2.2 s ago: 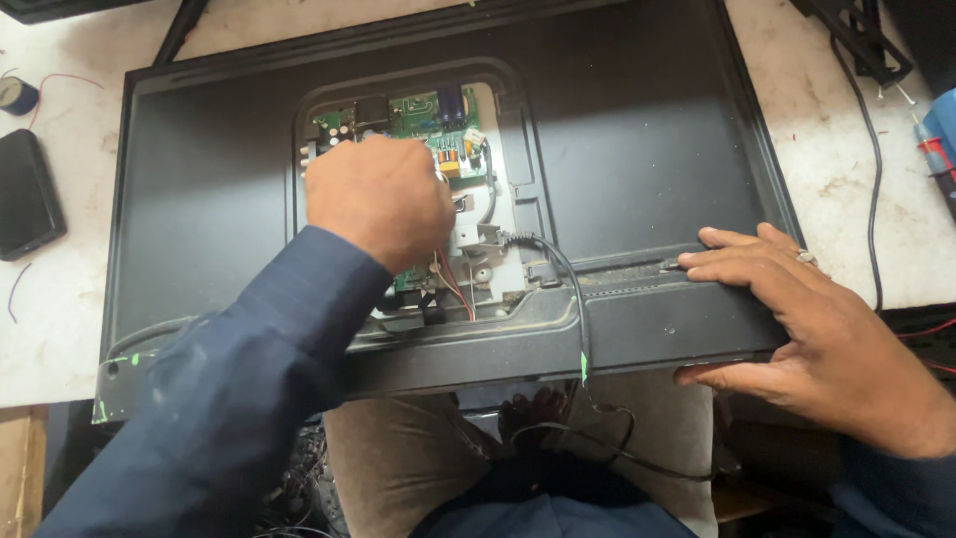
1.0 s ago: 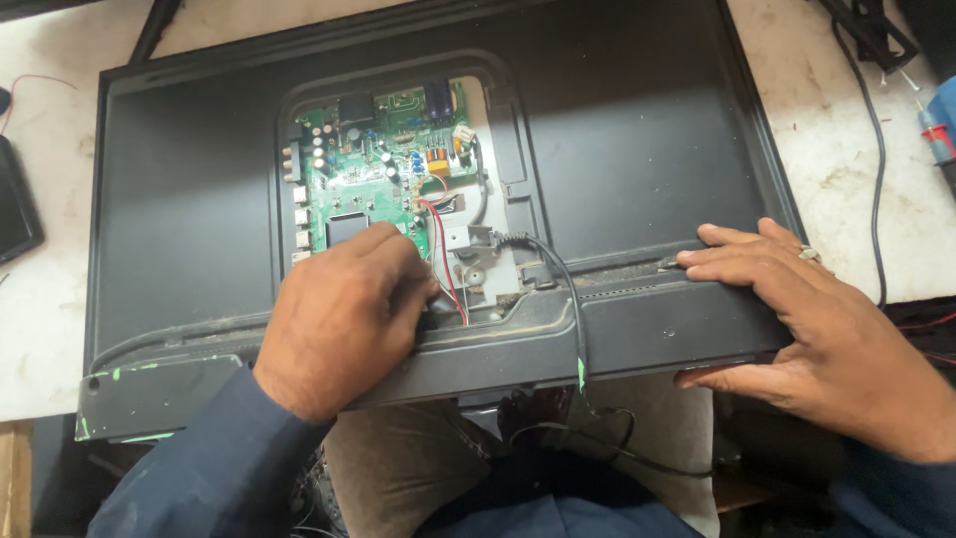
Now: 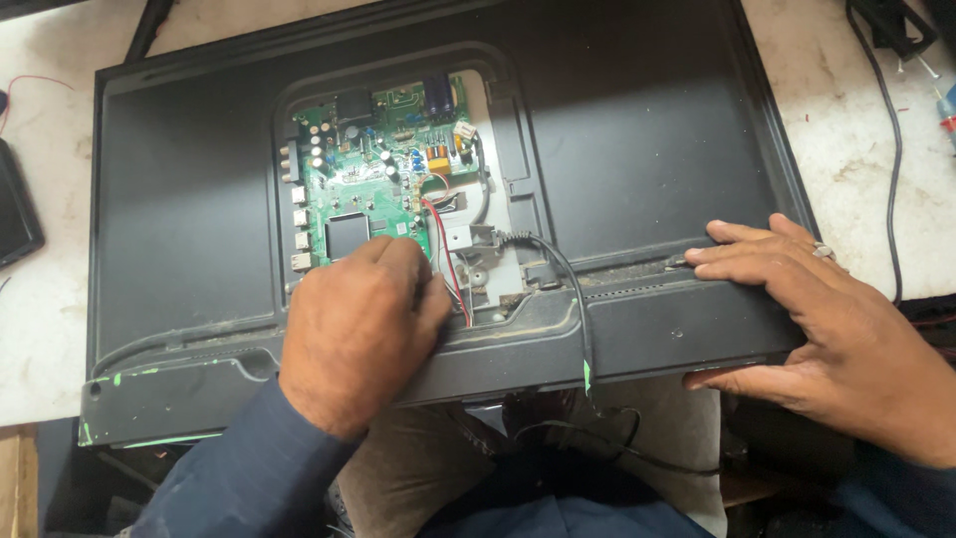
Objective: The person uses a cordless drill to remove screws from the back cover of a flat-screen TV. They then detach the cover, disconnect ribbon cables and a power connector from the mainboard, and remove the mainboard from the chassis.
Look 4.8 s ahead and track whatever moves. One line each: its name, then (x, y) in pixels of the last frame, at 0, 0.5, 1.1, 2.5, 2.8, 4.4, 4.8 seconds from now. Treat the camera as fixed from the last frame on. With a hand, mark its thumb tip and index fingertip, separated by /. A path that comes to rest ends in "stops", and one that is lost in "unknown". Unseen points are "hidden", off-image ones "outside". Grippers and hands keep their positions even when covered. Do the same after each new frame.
long black plastic TV cover: (454, 365) (457, 361) (461, 359) (453, 378) (436, 421) outside outside
left hand: (440, 278)/(406, 286) (434, 290)/(416, 285) (437, 395)/(436, 368) (379, 440)/(358, 338) (342, 495)/(322, 433) outside outside
right hand: (705, 390)/(700, 279) (709, 383)/(704, 271) (710, 387)/(706, 268) (716, 399)/(711, 286) (722, 440)/(728, 333) outside unknown

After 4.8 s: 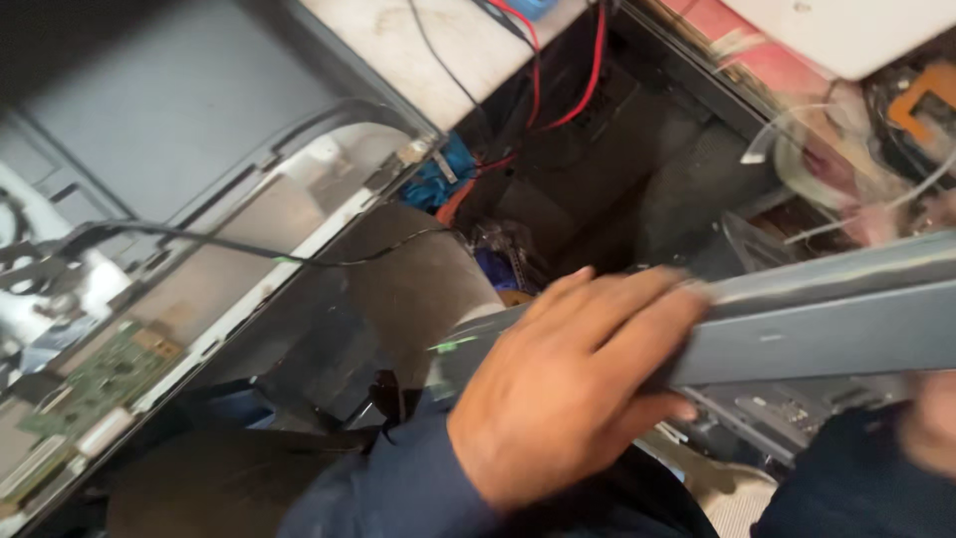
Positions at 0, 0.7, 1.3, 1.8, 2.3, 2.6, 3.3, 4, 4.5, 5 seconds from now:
long black plastic TV cover: (762, 332) (626, 184) (624, 172) (511, 199) stops
left hand: (681, 415)/(694, 279) (401, 457)/(385, 414) (399, 406)/(374, 373) (325, 427)/(303, 393) outside outside (140, 450)/(58, 458) (264, 391)/(251, 364) (234, 483)/(190, 451) (243, 485)/(208, 478)
right hand: (947, 347)/(944, 204) (579, 206)/(596, 196) (590, 159)/(641, 178) (575, 162)/(592, 163) (433, 204)/(441, 206) (389, 248)/(393, 246) (385, 321)/(381, 300) (396, 323)/(387, 301) (363, 274)/(359, 256) (369, 325)/(354, 296)

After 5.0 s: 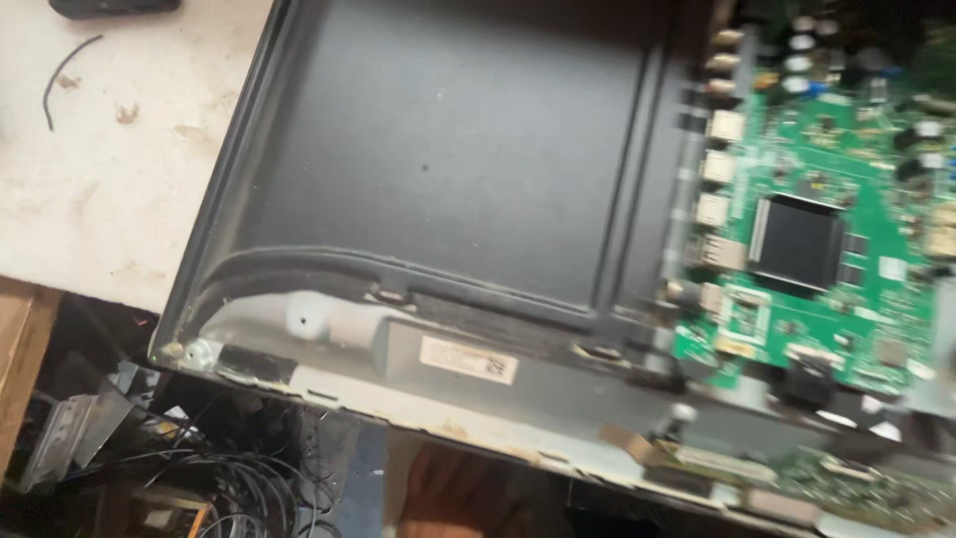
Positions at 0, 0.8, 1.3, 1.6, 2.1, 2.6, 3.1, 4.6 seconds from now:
black-taped white ribbon cable: (848, 403) (848, 403) (848, 403) (848, 403) (848, 403) (825, 443) (844, 456) (894, 487)
right hand: outside/(771, 496) outside outside outside outside outside outside outside

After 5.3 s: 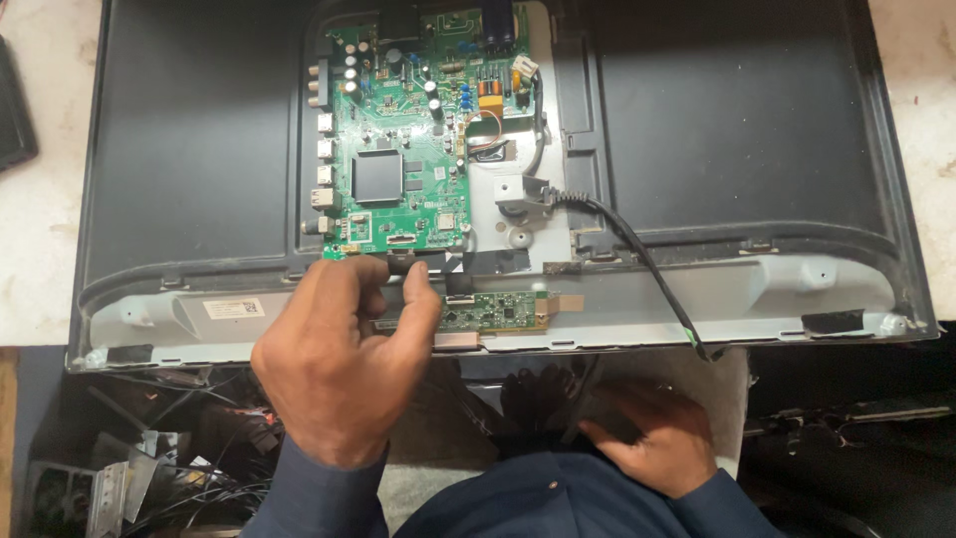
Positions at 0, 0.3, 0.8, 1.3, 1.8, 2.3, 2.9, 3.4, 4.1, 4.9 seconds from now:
left hand: (416, 272)/(382, 284) (400, 288)/(388, 292) (443, 319)/(466, 279) (455, 321)/(475, 278) (450, 331)/(450, 285) (409, 288)/(379, 266) (396, 286)/(386, 277) (399, 291)/(389, 278) (394, 273)/(376, 278) (427, 291)/(404, 286)
right hand: (587, 425)/(600, 391) (587, 426)/(599, 391) (586, 429)/(598, 394) (587, 429)/(597, 393) (590, 432)/(600, 397) (559, 489)/(569, 450) (454, 304)/(458, 271) (447, 291)/(457, 278) (447, 281)/(460, 277) (455, 290)/(459, 277)

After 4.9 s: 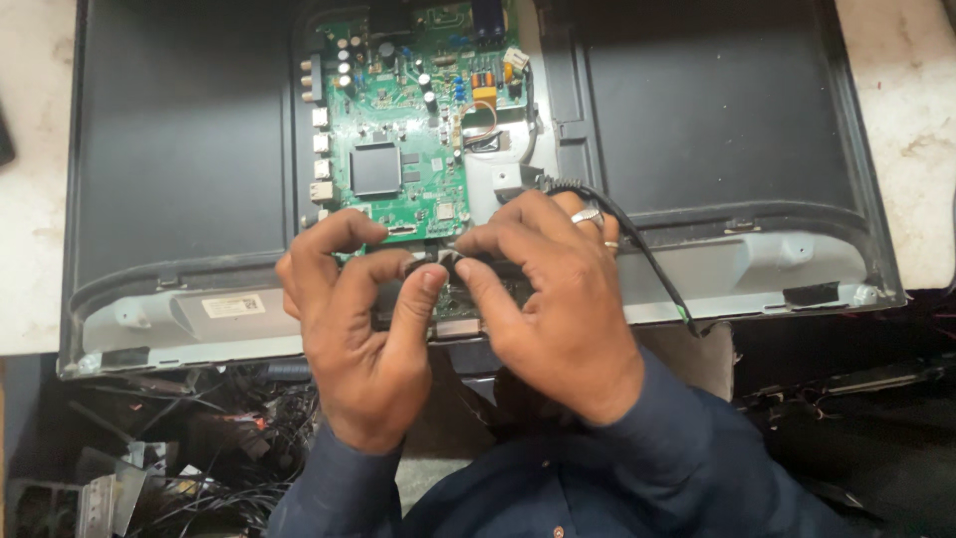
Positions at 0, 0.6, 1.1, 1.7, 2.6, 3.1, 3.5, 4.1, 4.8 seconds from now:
black-taped white ribbon cable: (439, 257) (436, 264) (552, 249) (531, 439) (436, 409) (451, 415) (491, 476) (497, 402) (497, 474)
left hand: (439, 274)/(415, 270) (456, 344)/(444, 328) (431, 318)/(420, 288) (518, 439)/(503, 420) (408, 430)/(407, 388) (421, 442)/(376, 357) (474, 522)/(460, 448) (465, 496)/(467, 426) (488, 498)/(498, 478)
right hand: (466, 272)/(469, 259) (465, 279)/(465, 268) (561, 285)/(563, 264) (545, 451)/(543, 436) (530, 429)/(521, 401) (535, 434)/(522, 418) (498, 433)/(516, 466) (576, 433)/(561, 421) (491, 473)/(491, 464)

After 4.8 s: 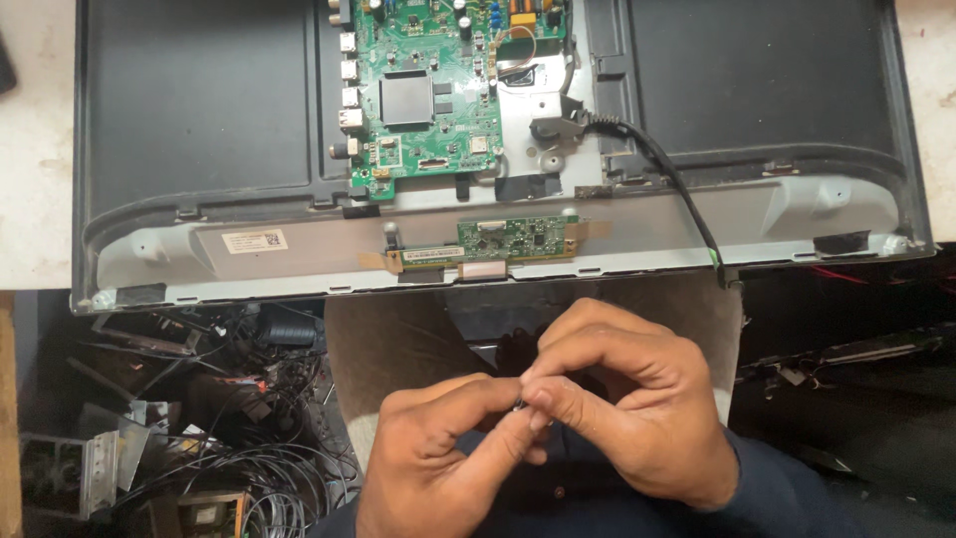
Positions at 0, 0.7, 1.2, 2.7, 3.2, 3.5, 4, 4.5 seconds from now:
black-taped white ribbon cable: (527, 411) (593, 411) hidden hidden (215, 79) stops
left hand: (536, 416)/(544, 399) (592, 466)/(575, 374) (547, 407)/(545, 392) unknown
right hand: (541, 391)/(539, 384) (602, 362)/(618, 339) (604, 335)/(534, 333) outside (648, 421)/(639, 374) (619, 394)/(609, 362) (607, 360)/(611, 341) (611, 362)/(618, 340)

